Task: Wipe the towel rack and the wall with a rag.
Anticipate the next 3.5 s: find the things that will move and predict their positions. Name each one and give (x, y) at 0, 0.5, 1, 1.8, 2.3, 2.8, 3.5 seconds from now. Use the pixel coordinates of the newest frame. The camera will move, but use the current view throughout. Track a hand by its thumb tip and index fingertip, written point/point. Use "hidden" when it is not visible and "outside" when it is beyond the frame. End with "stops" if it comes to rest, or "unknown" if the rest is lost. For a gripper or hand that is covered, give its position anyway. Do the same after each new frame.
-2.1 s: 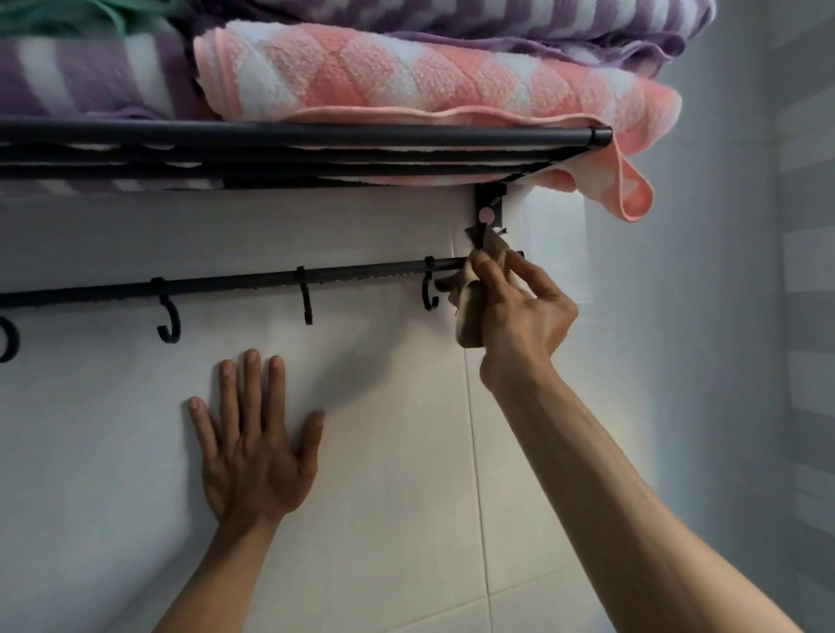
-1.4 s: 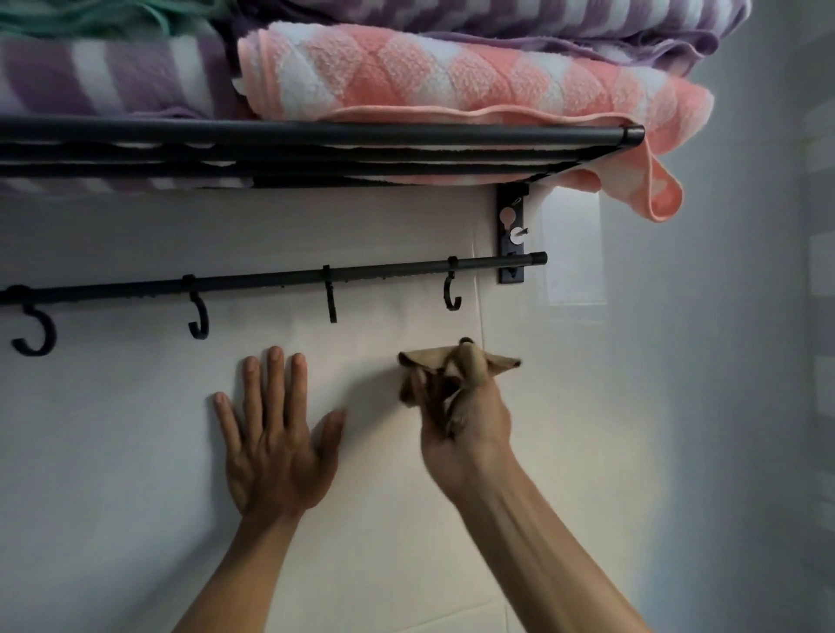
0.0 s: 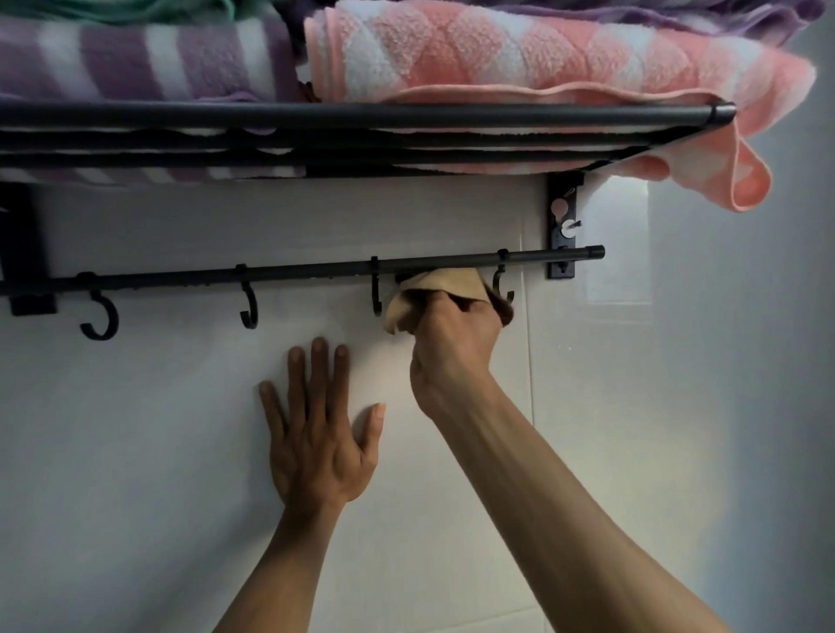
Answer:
tan cleaning rag: (446, 292) (435, 292) (452, 305) (332, 305) (338, 296) (351, 297) (324, 328)
left hand: (373, 405)/(331, 349) (372, 405)/(331, 349) (375, 405)/(335, 352) (144, 435)/(108, 380) (145, 436)/(107, 381) stops
right hand: (421, 308)/(415, 286) (425, 282)/(428, 274) (440, 298)/(444, 290) (304, 301)/(314, 286) (305, 283)/(320, 276) (325, 284)/(341, 270) (298, 313)/(308, 306)

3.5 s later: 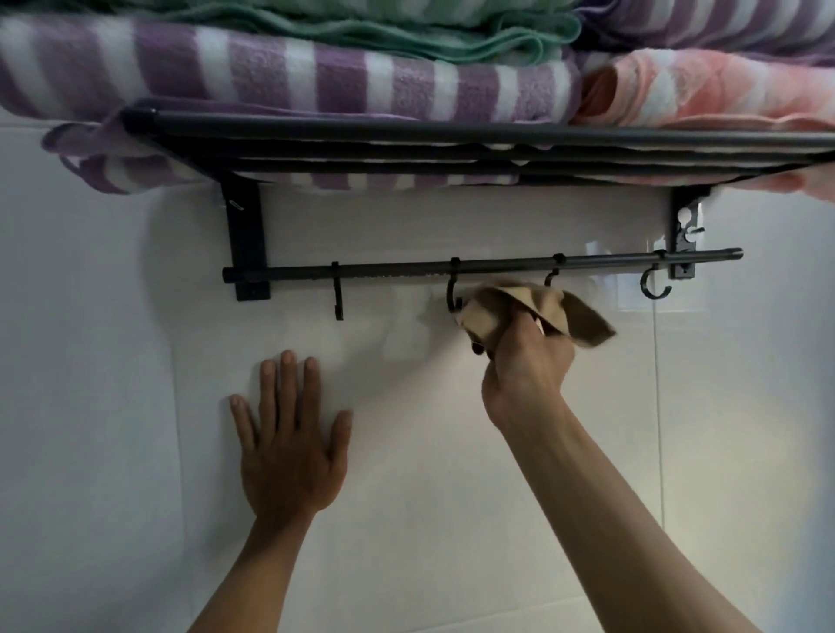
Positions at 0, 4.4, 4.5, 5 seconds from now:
tan cleaning rag: (528, 313) (346, 295) (378, 314) (618, 395)
right hand: (500, 301)/(514, 294) (351, 283)/(341, 283) (401, 298)/(380, 295) (604, 378)/(571, 389)

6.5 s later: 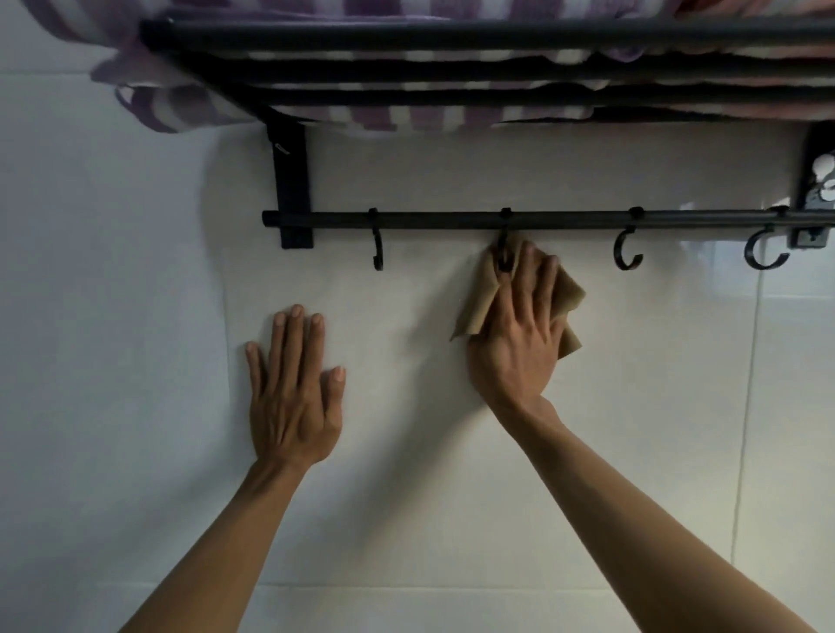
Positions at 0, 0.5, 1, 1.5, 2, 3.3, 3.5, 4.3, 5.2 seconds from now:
tan cleaning rag: (522, 299) (380, 313) (371, 419) (477, 405) (703, 424) (355, 510) (350, 553) (365, 504) outside
left hand: (334, 364)/(310, 314) (294, 382)/(272, 338) (287, 394)/(270, 354) (312, 441)/(285, 398) (324, 458)/(298, 416) (277, 479)/(277, 437) (279, 484)/(279, 441) (341, 436)/(342, 477) (445, 491)/(480, 521)
right hand: (479, 308)/(513, 250) (348, 339)/(344, 285) (343, 439)/(332, 394) (487, 422)/(474, 380) (697, 448)/(718, 398) (331, 520)/(335, 480) (341, 570)/(320, 530) (376, 503)/(384, 485) outside/(511, 558)

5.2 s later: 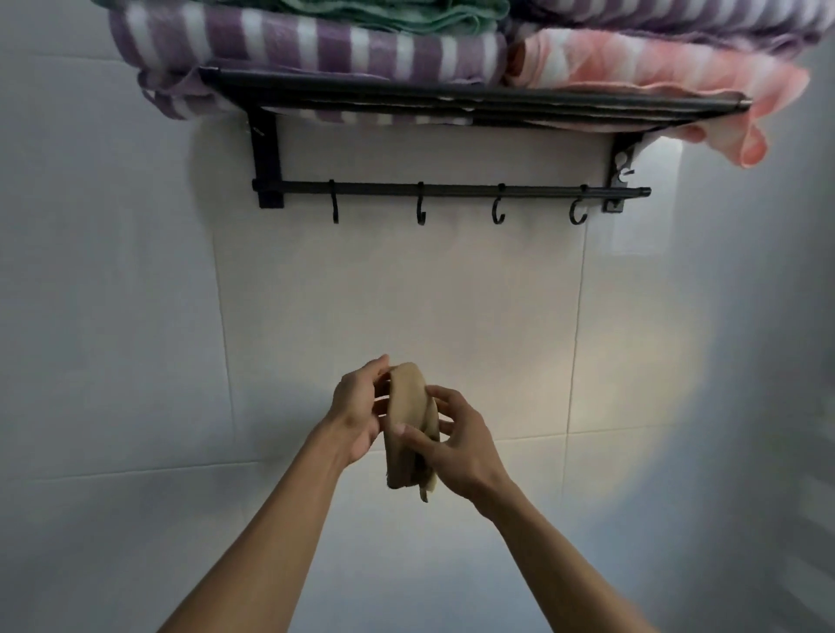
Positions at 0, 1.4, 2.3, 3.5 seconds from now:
tan cleaning rag: (410, 428) outside outside outside
left hand: (386, 357)/(407, 376) outside/(812, 607) outside outside
right hand: (398, 428)/(423, 387) outside outside outside

